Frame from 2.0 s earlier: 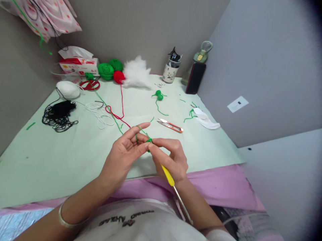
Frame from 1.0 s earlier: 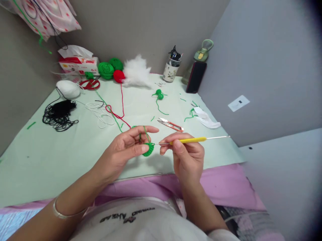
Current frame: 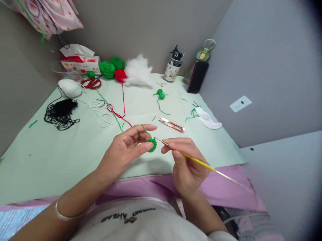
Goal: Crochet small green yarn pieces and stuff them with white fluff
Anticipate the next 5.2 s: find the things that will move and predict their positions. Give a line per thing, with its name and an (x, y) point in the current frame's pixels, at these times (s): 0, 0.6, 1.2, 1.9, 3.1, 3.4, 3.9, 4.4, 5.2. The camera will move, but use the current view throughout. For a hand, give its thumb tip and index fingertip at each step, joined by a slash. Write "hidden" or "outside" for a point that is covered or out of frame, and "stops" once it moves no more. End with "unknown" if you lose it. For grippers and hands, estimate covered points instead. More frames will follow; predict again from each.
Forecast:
yellow-handled crochet hook: (197, 161) (188, 137) (168, 180) (191, 138) (186, 139) (185, 135) (193, 141) (195, 149) (181, 173)
left hand: (156, 142)/(157, 129) (158, 144)/(155, 125) (157, 147)/(153, 124) (153, 143)/(154, 127) (155, 141)/(157, 128) (153, 143)/(159, 132) (153, 144)/(157, 131) (153, 143)/(157, 131) (154, 143)/(154, 126)
right hand: (173, 150)/(169, 146) (177, 136)/(169, 140) (155, 152)/(146, 151) (175, 138)/(168, 141) (170, 137)/(163, 138) (174, 133)/(167, 136) (172, 140)/(164, 141) (170, 145)/(162, 145) (156, 152)/(148, 149)

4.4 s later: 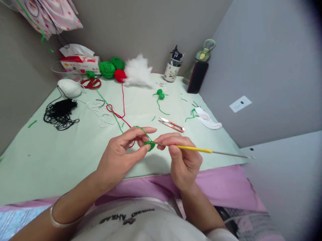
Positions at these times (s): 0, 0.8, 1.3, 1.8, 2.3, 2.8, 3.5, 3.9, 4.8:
yellow-handled crochet hook: (194, 149) (180, 174) (190, 143) (185, 147) (190, 138) (183, 136) (187, 134) (191, 150) (194, 153)
left hand: (153, 143)/(156, 131) (153, 143)/(153, 126) (150, 141)/(153, 128) (155, 142)/(155, 124) (152, 140)/(154, 130) (154, 142)/(160, 131) (153, 150)/(161, 129) (150, 148)/(156, 130) (152, 147)/(155, 130)
right hand: (169, 145)/(161, 145) (155, 152)/(147, 149) (175, 140)/(167, 142) (163, 143)/(156, 142) (174, 136)/(168, 137) (169, 136)/(163, 137) (173, 135)/(166, 140) (167, 147)/(158, 147) (169, 149)/(160, 148)

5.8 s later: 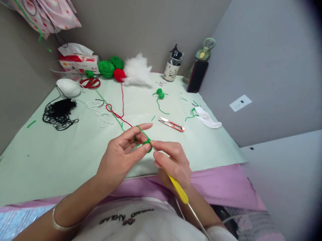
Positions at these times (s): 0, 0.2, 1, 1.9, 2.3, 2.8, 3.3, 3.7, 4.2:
yellow-handled crochet hook: (179, 189) (188, 168) (193, 149) (186, 156) (192, 145) (191, 146) (188, 143) (190, 139) (191, 140)
small green crochet piece: (148, 145) (146, 143) (147, 145) (154, 148) (149, 146) (153, 147) (153, 148) stops
loose green working yarn: (139, 128) (137, 127) (142, 130) (144, 130) (144, 131) (144, 132) (144, 131) (144, 132) (142, 135)
left hand: (152, 143)/(152, 125) (151, 142)/(150, 126) (151, 140)/(154, 126) (158, 143)/(157, 126) (154, 139)/(157, 129) (156, 142)/(155, 134) (157, 143)/(155, 128) (156, 144)/(155, 133) (155, 146)/(152, 143)
right hand: (159, 156)/(150, 154) (164, 155)/(155, 152) (172, 143)/(164, 142) (161, 145)/(154, 142) (173, 140)/(165, 139) (169, 142)/(162, 140) (172, 140)/(164, 139) (179, 138)/(170, 140) (177, 139)/(168, 141)

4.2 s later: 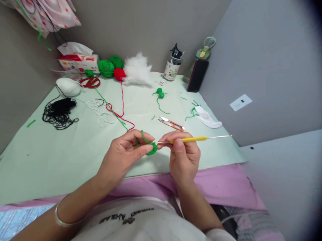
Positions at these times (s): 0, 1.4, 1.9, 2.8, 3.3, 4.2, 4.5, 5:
yellow-handled crochet hook: (191, 139) (180, 158) (184, 139) (192, 137) (189, 172) (174, 169) (183, 137) (175, 132)
left hand: (154, 145)/(152, 142) (158, 145)/(155, 125) (155, 143)/(157, 130) (154, 148)/(159, 133) (152, 146)/(156, 132) (154, 138)/(157, 129) (154, 141)/(158, 130) (158, 149)/(161, 130)
right hand: (176, 138)/(168, 140) (157, 147)/(149, 145) (170, 137)/(161, 139) (176, 138)/(166, 142) (160, 156)/(151, 151) (157, 148)/(150, 143) (170, 134)/(163, 135) (170, 131)/(164, 136)

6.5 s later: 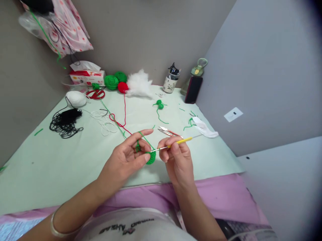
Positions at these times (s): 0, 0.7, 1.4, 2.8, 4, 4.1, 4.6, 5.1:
yellow-handled crochet hook: (179, 142) (191, 186) (179, 197) (188, 170) (174, 181) (183, 166) (181, 153) (178, 97)
small green crochet piece: (151, 157) (147, 154) (145, 150) (146, 153) (150, 159) (152, 154) (155, 156) (135, 122)
loose green working yarn: (139, 141) (138, 141) (135, 138) (140, 139) (147, 141) (147, 141) (144, 150) (129, 137)
left hand: (152, 153)/(153, 132) (149, 151)/(152, 136) (152, 150)/(152, 135) (153, 151)/(151, 128) (156, 149)/(158, 136) (155, 148)/(158, 136) (159, 153)/(150, 150) (141, 110)/(139, 113)
right hand: (173, 141)/(167, 146) (163, 166)/(155, 162) (156, 165)/(148, 162) (165, 159)/(160, 153) (158, 158)/(154, 154) (164, 155)/(158, 151) (164, 140)/(157, 138) (169, 96)/(165, 100)

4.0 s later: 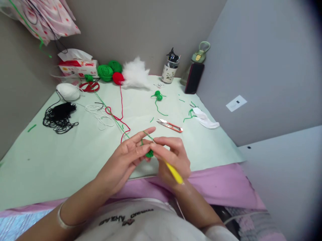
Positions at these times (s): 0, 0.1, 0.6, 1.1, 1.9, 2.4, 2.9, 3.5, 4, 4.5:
yellow-handled crochet hook: (174, 173) (183, 158) (181, 144) (177, 86) (146, 117) (146, 117) (146, 117) (146, 117) (146, 117) (142, 116)
small green crochet piece: (149, 152) (150, 146) (153, 149) (131, 113) (145, 88) (135, 126) stops
tuft of white fluff: hidden hidden hidden hidden hidden hidden hidden (144, 46) (129, 71) (110, 92)
loose green working yarn: (145, 134) (145, 134) (141, 143) (124, 129) (140, 117) (124, 143) stops
left hand: (153, 141)/(156, 127) (152, 140)/(156, 127) (156, 145)/(146, 142) (135, 99)/(134, 103) (145, 120)/(152, 122) (121, 88)/(129, 82) (138, 77)/(143, 65) (142, 62)/(141, 55) (133, 52)/(135, 62) (114, 61)/(118, 91)
right hand: (156, 151)/(150, 147) (162, 147)/(155, 143) (162, 131)/(154, 129) (167, 83)/(162, 88) (142, 80)/(140, 75) (143, 79)/(140, 77) (139, 73)/(141, 70) (149, 41)/(150, 51) (128, 78)/(127, 68) (135, 119)/(137, 122)

